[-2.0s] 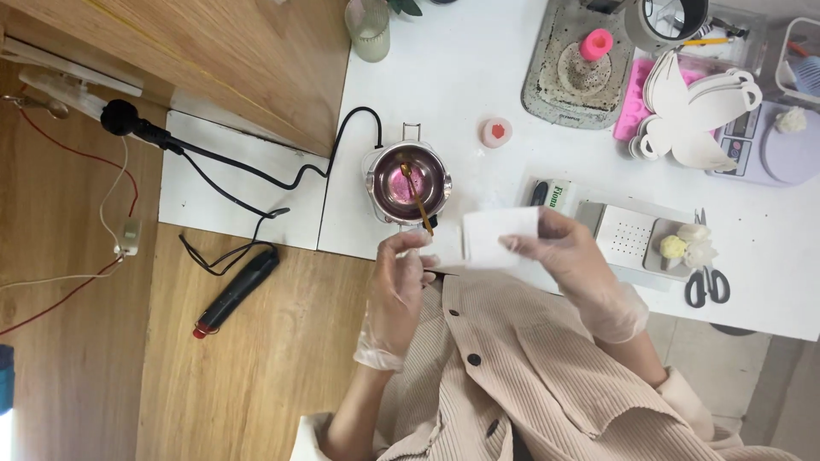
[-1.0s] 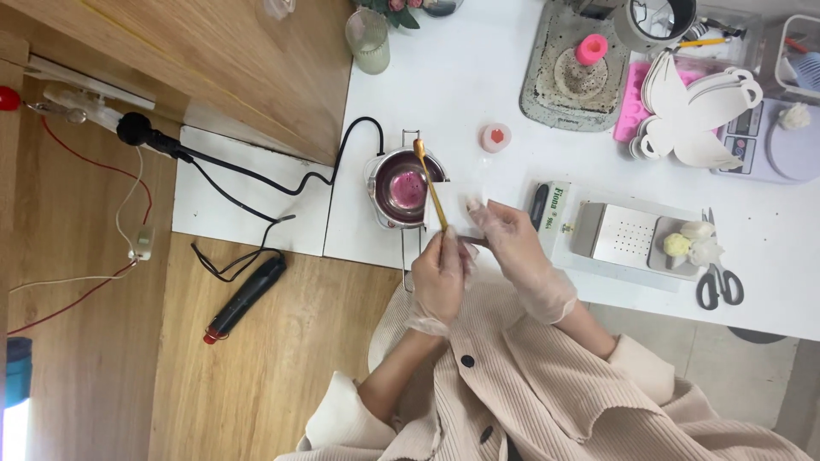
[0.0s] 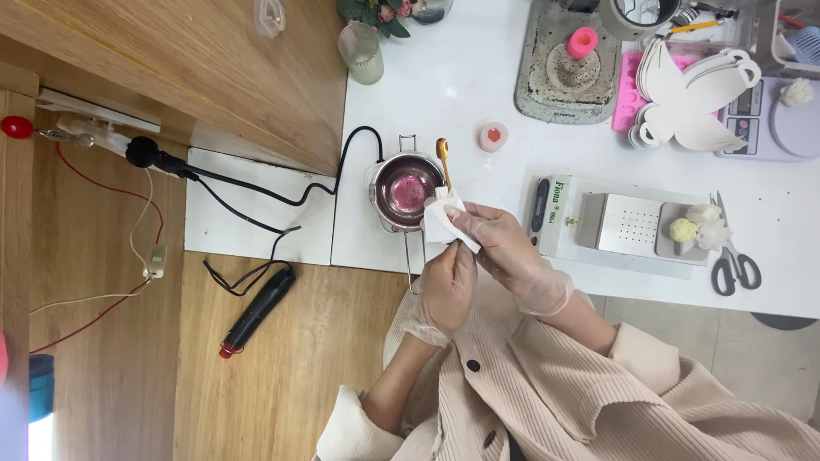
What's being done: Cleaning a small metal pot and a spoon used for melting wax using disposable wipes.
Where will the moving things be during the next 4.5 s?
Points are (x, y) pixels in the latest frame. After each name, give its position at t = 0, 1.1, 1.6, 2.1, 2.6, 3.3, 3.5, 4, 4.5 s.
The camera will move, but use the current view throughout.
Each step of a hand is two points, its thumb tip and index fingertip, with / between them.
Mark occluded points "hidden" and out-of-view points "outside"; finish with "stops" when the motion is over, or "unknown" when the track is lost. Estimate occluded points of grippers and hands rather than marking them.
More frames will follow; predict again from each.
small gold spoon: (450, 190) hidden (446, 220) (460, 224) (439, 218) (404, 217) (452, 209) (492, 250) (484, 211)
white disposable wipe: (446, 220) (464, 182) (454, 185) (497, 158) (525, 156) (513, 190) (492, 193) (478, 194) (474, 179)
left hand: (467, 248)/(473, 252) (467, 227)/(478, 252) (441, 242)/(441, 267) (438, 259)/(440, 287) (413, 249)/(432, 264) (468, 236)/(446, 255) (488, 227)/(458, 236) (470, 228)/(443, 258) (471, 227)/(446, 239)
right hand: (460, 206)/(444, 205) (470, 167)/(464, 158) (469, 183)/(467, 171) (511, 153)/(513, 146) (543, 146)/(504, 135) (530, 196)/(483, 147) (515, 202)/(475, 154) (505, 189)/(486, 163) (502, 171)/(488, 176)

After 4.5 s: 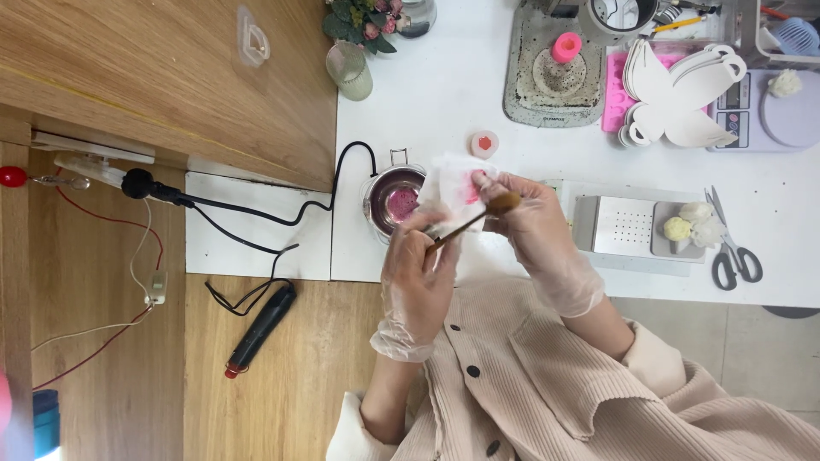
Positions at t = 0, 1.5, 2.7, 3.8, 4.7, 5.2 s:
small gold spoon: (469, 224) (454, 196) (466, 208) (431, 206) (460, 220) (464, 224)
white disposable wipe: (457, 192) (465, 172) (481, 179) (512, 183) (479, 192) (573, 166)
left hand: (457, 241)/(433, 254) (449, 231)/(446, 243) (455, 238)/(454, 239) (411, 245)/(437, 271) (448, 248)/(445, 262) (443, 256)/(438, 277)
right hand: (486, 181)/(473, 187) (475, 166)/(462, 158) (486, 160)/(468, 162) (533, 147)/(501, 164) (478, 200)/(472, 182) (555, 177)/(550, 166)

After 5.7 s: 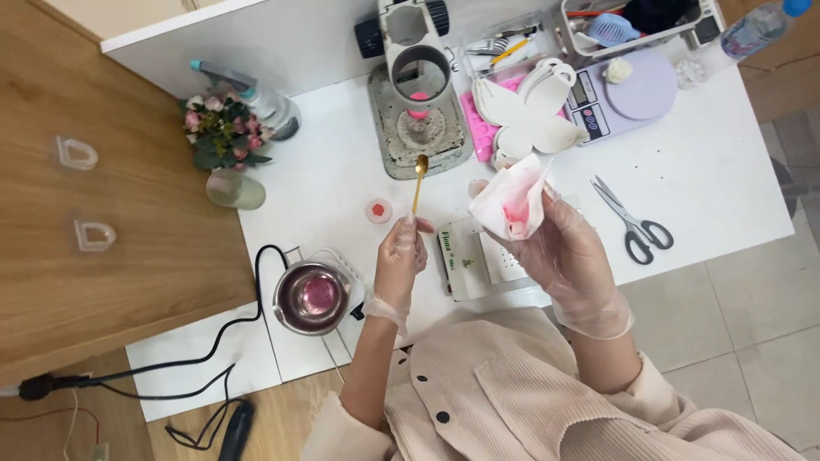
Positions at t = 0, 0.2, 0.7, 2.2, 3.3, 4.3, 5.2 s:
small gold spoon: (416, 192) (441, 160) (431, 151) (418, 172) stops
white disposable wipe: (511, 200) (550, 188) (632, 148) (325, 297) (293, 309) (299, 301) (305, 326)
left hand: (407, 218)/(427, 234) (430, 182)/(448, 195) (424, 165)/(429, 180) (302, 376)/(279, 372) (326, 358)/(353, 371) (314, 360)/(341, 373) (317, 357)/(346, 369)
right hand: (550, 190)/(506, 170) (599, 175)/(538, 155) (670, 137)/(619, 122) (339, 307)/(335, 287) (304, 308)/(293, 306) (322, 300)/(304, 300) (309, 325)/(308, 323)

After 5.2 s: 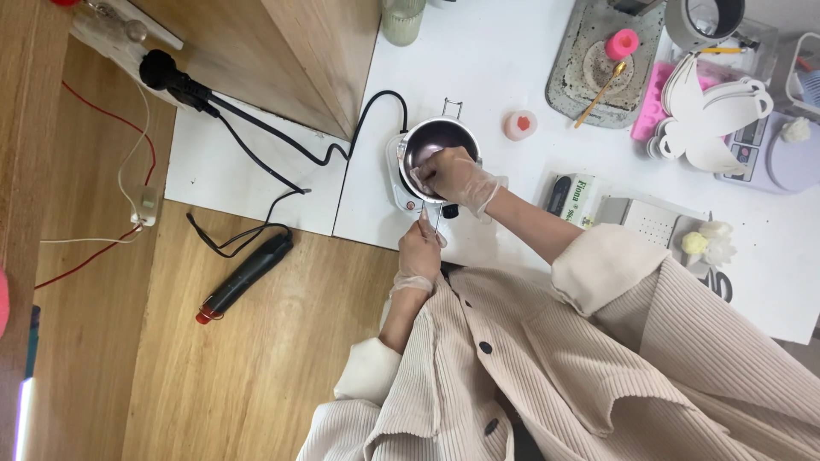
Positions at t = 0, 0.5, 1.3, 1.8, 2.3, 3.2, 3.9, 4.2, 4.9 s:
white disposable wipe: (422, 177) (425, 184) (520, 145) (533, 169) (540, 168) (558, 168) (592, 130) (539, 189) (530, 210)
left hand: (425, 212)/(437, 240) (421, 208)/(435, 239) (497, 200)/(481, 191) (514, 178)/(509, 170) (517, 179)/(513, 170) (551, 169)/(533, 160) (543, 243)/(538, 234) (526, 204)/(546, 157) (511, 206)/(509, 173)
right hand: (426, 178)/(424, 176) (441, 189)/(427, 181) (532, 160)/(545, 137) (565, 169)/(569, 150) (576, 162)/(583, 148) (584, 167)/(599, 156) (657, 131)/(660, 130) (572, 236)/(575, 217) (611, 202)/(570, 170)

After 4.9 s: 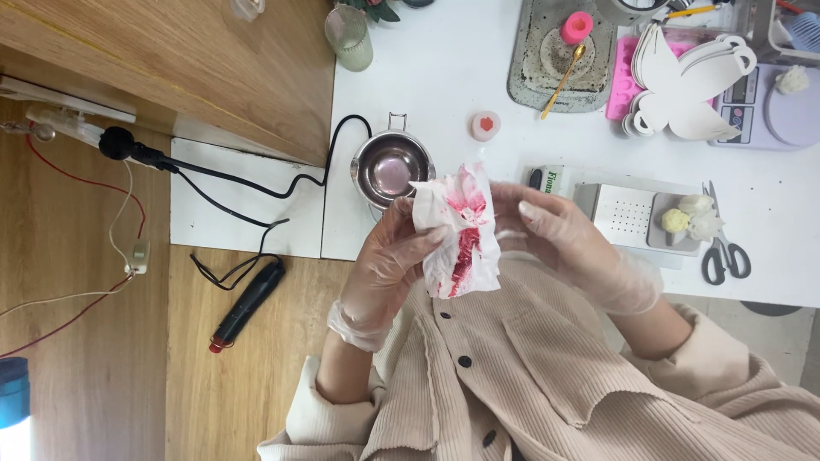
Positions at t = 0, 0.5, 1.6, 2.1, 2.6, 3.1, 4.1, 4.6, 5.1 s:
white disposable wipe: (457, 232) (444, 231) (445, 237) (431, 233) (430, 221) (392, 174) (379, 185) hidden hidden
left hand: (435, 232)/(434, 197) (411, 237)/(414, 213) (433, 252)/(435, 237) (423, 255)/(422, 213) (423, 243)/(414, 203) (372, 237)/(362, 226) (382, 230)/(402, 261) (386, 229)/(407, 259) (391, 227)/(411, 260)
right hand: (526, 215)/(496, 184) (484, 230)/(463, 213) (464, 246)/(452, 210) (461, 245)/(442, 232) (441, 230)/(441, 204) (395, 174)/(393, 167) (400, 181)/(385, 182) (416, 178)/(410, 174) (418, 179)/(409, 173)

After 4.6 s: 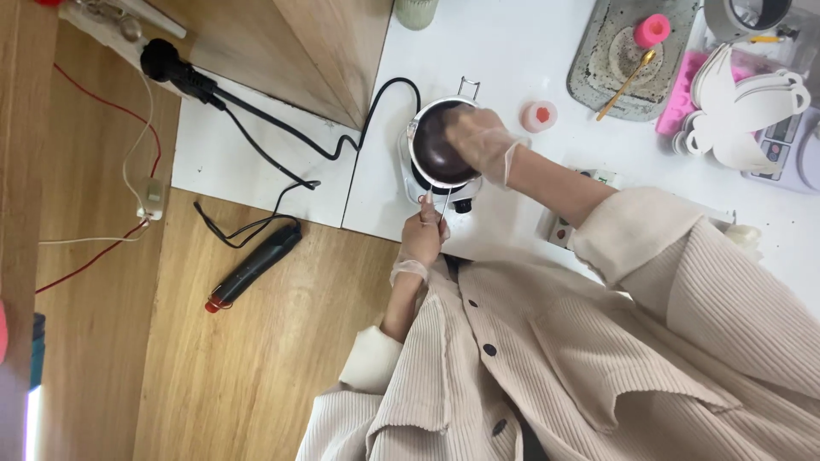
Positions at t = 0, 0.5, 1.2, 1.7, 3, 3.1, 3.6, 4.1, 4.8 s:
white disposable wipe: hidden hidden (428, 145) hidden (431, 144) (431, 150) hidden hidden (444, 159)
small steel melting pot: (450, 142) (455, 140) (451, 142) (449, 139) (451, 119) (453, 119) (492, 155) (469, 129) (464, 132)
left hand: (424, 198)/(439, 233) (430, 197)/(444, 234) (428, 195)/(441, 229) (423, 199)/(437, 229) (424, 202)/(426, 203) (425, 198)/(430, 201) (433, 204)/(433, 257) (428, 198)/(439, 243) (429, 202)/(440, 242)
right hand: (459, 151)/(453, 146) (462, 152)/(453, 144) (459, 146)/(443, 142) (464, 155)/(455, 149) (439, 155)/(427, 143) (441, 153)/(432, 141) (485, 161)/(470, 150) (464, 144)/(461, 128) (464, 152)/(446, 146)

